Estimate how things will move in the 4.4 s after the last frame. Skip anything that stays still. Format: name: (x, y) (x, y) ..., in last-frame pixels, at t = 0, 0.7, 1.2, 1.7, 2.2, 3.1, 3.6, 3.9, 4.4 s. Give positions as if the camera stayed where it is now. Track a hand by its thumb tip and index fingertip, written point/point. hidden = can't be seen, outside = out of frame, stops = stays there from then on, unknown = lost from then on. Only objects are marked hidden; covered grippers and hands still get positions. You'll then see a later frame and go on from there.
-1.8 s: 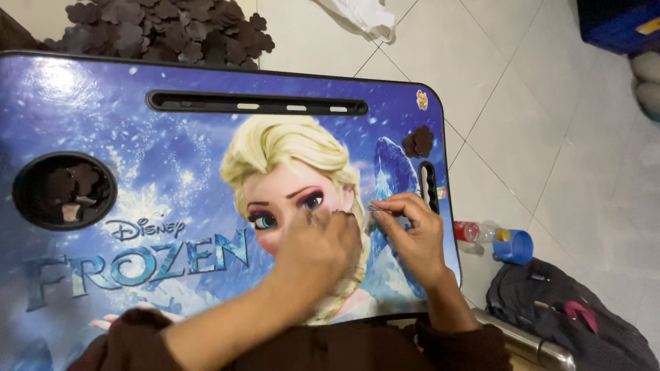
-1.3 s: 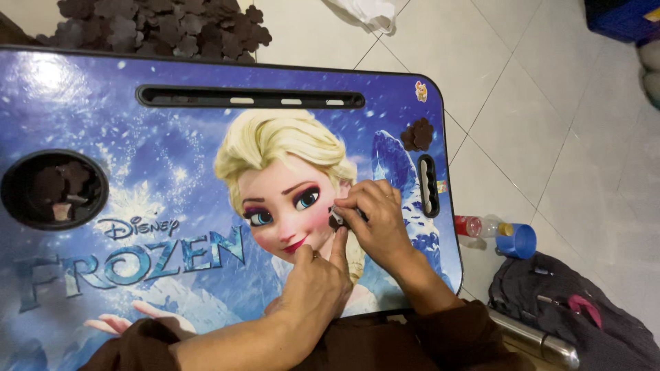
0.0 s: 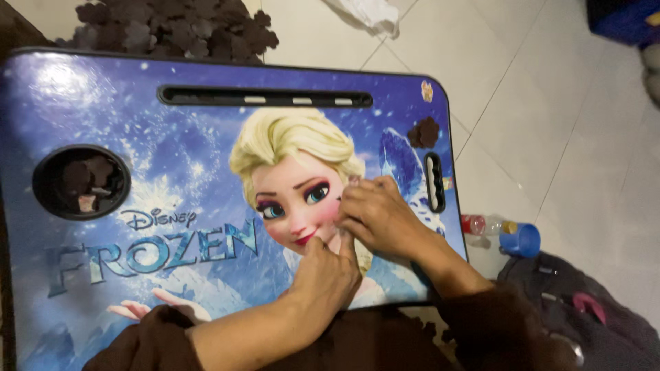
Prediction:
small gray cloth wad: hidden (346, 215) (365, 213) (378, 218) (357, 221) (350, 228) (386, 224) (348, 220) (348, 219)
brown flower cutout: hidden (343, 210) (348, 210) (362, 227) (349, 221) (348, 216) stops
left hand: (339, 269)/(335, 254) (340, 264)/(344, 226) (338, 235)/(341, 223) (349, 222)/(344, 221) (341, 223)/(341, 217) (339, 220)/(338, 218) (344, 222)/(344, 209) (340, 222)/(338, 210) (336, 220)/(332, 210)
right hand: (341, 225)/(346, 222) (353, 212)/(356, 209) (370, 211)/(374, 208) (381, 235)/(376, 210) (362, 224)/(359, 214) (357, 229)/(358, 224) (387, 222)/(388, 218) (352, 229)/(351, 208) (352, 226)/(355, 219)

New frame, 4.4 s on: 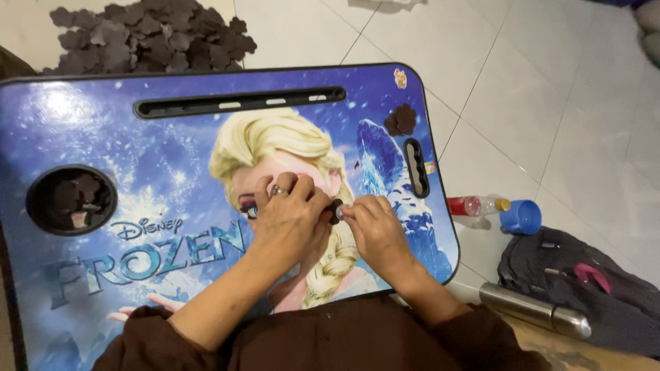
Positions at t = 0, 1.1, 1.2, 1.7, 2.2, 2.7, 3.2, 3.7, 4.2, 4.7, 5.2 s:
small gray cloth wad: (340, 212) (378, 203) (373, 205) (353, 217) (347, 215) (342, 213) (365, 214) (354, 206) (339, 220) (330, 227) (334, 211)
brown flower cutout: (334, 211) (342, 220) (344, 218) (341, 218) (342, 219) (342, 219) (342, 219) (341, 223) (337, 230) (340, 228) (343, 227)
left hand: (328, 214)/(323, 205) (333, 220)/(336, 212) (335, 220)/(332, 212) (334, 220)/(336, 210) (340, 219)/(333, 209) (337, 220)/(329, 209) (338, 218)/(327, 210) (322, 267)/(333, 230) (326, 276)/(334, 236) stops
right hand: (345, 218)/(347, 212) (381, 203)/(376, 194) (379, 204)/(371, 197) (360, 223)/(360, 214) (347, 217)/(348, 210) (349, 217)/(349, 208) (371, 216)/(375, 214) (361, 209)/(361, 204) (344, 223)/(349, 218) (336, 233)/(340, 224) (336, 214)/(347, 209)

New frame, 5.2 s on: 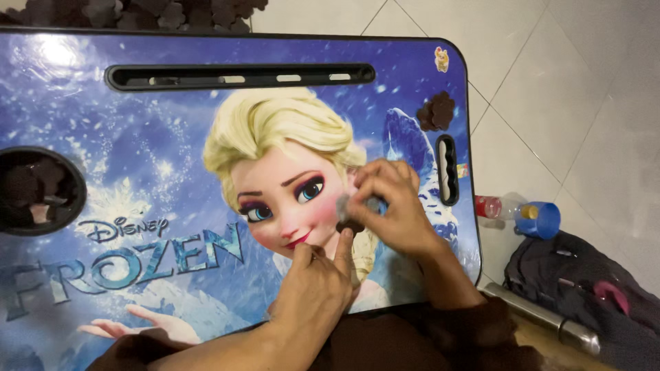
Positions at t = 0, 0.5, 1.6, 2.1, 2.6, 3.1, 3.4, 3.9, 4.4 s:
small gray cloth wad: (343, 206) (343, 203) (343, 215) (345, 203) (354, 179) (362, 208) (358, 228) (388, 209) (382, 210)
brown flower cutout: (352, 223) (348, 223) hidden (348, 216) (347, 214) (349, 214) (347, 213) (245, 69) hidden
left hand: (330, 271)/(342, 228) (330, 271)/(341, 226) (333, 262)/(339, 223) (330, 260)/(340, 219) (329, 256)/(342, 213) (323, 249)/(343, 214) (315, 251)/(339, 215) (266, 121)/(238, 74) (374, 89)/(364, 57)
right hand: (346, 209)/(358, 205) (344, 211)/(357, 206) (349, 225)/(346, 205) (344, 203)/(353, 199) (354, 184)/(362, 183) (366, 211)/(370, 206) (362, 237)/(364, 232) (389, 215)/(394, 209) (382, 216)/(387, 212)

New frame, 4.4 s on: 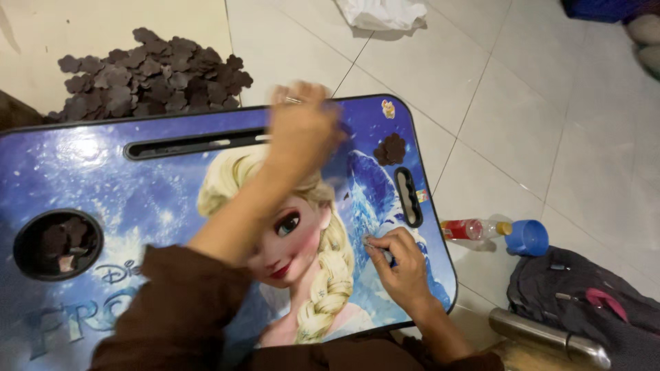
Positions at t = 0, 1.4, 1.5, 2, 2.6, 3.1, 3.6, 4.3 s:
small gray cloth wad: (368, 241) (366, 270) (366, 271) (368, 273) (385, 271) (393, 272) (398, 255) (356, 263)
brown flower cutout: hidden (362, 248) (362, 251) (369, 260) (371, 272) (381, 272) (373, 266) (359, 272)
left hand: (344, 137)/(331, 113) (350, 252)/(348, 246) (349, 256)/(347, 250) (355, 264)/(355, 263) (359, 270)/(361, 269) (365, 279)/(374, 274) (358, 289)/(360, 282) (340, 329)/(344, 302)
right hand: (369, 247)/(372, 242) (367, 273)/(372, 269) (366, 275)/(369, 270) (373, 276)/(375, 269) (393, 266)/(390, 263) (402, 268)/(398, 263) (408, 256)/(407, 250) (360, 263)/(361, 258)

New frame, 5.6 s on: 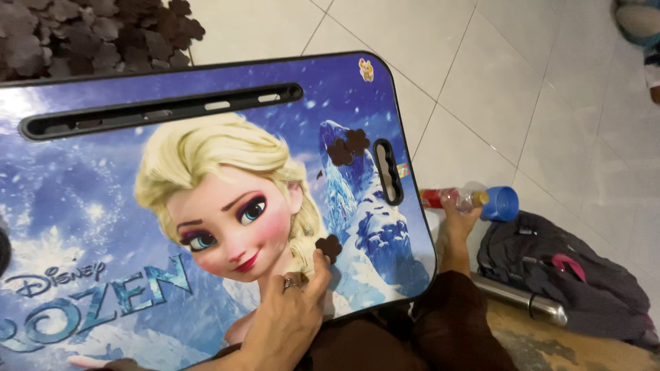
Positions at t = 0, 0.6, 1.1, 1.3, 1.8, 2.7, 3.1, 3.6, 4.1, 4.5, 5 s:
small gray cloth wad: hidden hidden hidden hidden hidden hidden hidden hidden hidden (412, 249) (363, 204)
brown flower cutout: (329, 247) (332, 245) (334, 243) (334, 244) (327, 248) (296, 260) (301, 260) (316, 252) (325, 243) stops
plastic bottle with red label and yellow cap: (453, 199) (451, 162) (431, 152) (432, 154) (440, 164) (445, 192) stops
bunch of brown flower cutouts: hidden hidden hidden hidden hidden hidden hidden hidden (472, 266) (378, 237) (366, 235)
left hand: (305, 301)/(306, 271) (311, 297)/(310, 273) (312, 299)/(311, 281) (312, 300)/(310, 282) (302, 302)/(304, 279) (284, 315)/(295, 268) (288, 316)/(298, 267) (294, 310)/(297, 279) (309, 298)/(310, 264) (303, 295)/(303, 268) (306, 292)/(308, 268)
right hand: (438, 180)/(481, 170) (435, 178)/(439, 150) (409, 173)/(389, 167) (403, 178)/(387, 170) (413, 184)/(434, 147) (419, 211)/(451, 185) (411, 267)/(405, 273) (374, 325)/(375, 318) (467, 273)/(463, 256) (393, 264)/(385, 232) (379, 211)/(359, 193)

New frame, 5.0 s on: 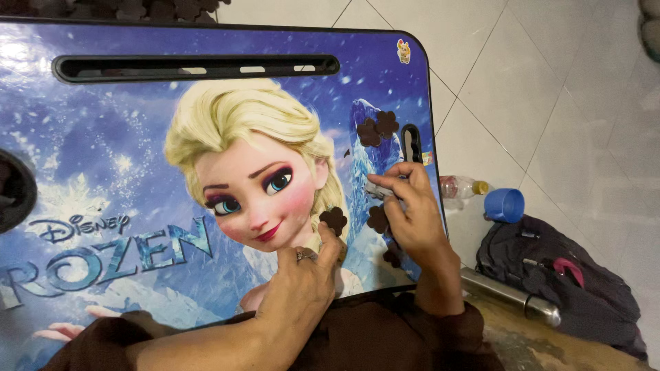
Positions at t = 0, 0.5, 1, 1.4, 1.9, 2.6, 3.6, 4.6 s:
small gray cloth wad: (377, 190) (368, 187) (366, 192) (364, 194) (334, 222) (336, 219) (351, 209) (330, 212)
brown flower cutout: (333, 221) (335, 219) (334, 220) (335, 220) (330, 221) (332, 217) (334, 214) (325, 207)
left hand: (313, 271)/(316, 248) (316, 273)/(314, 256) (314, 274)/(317, 251) (313, 275)/(316, 249) (313, 276)/(313, 259) (315, 275)/(316, 257) (326, 227)/(331, 216) (315, 211)/(328, 190)
right hand: (393, 198)/(374, 179) (376, 205)/(366, 191) (372, 197)/(367, 181) (361, 208)/(365, 187) (341, 224)/(337, 210) (346, 225)/(341, 214) (354, 220)/(355, 209) (332, 221)/(333, 216)

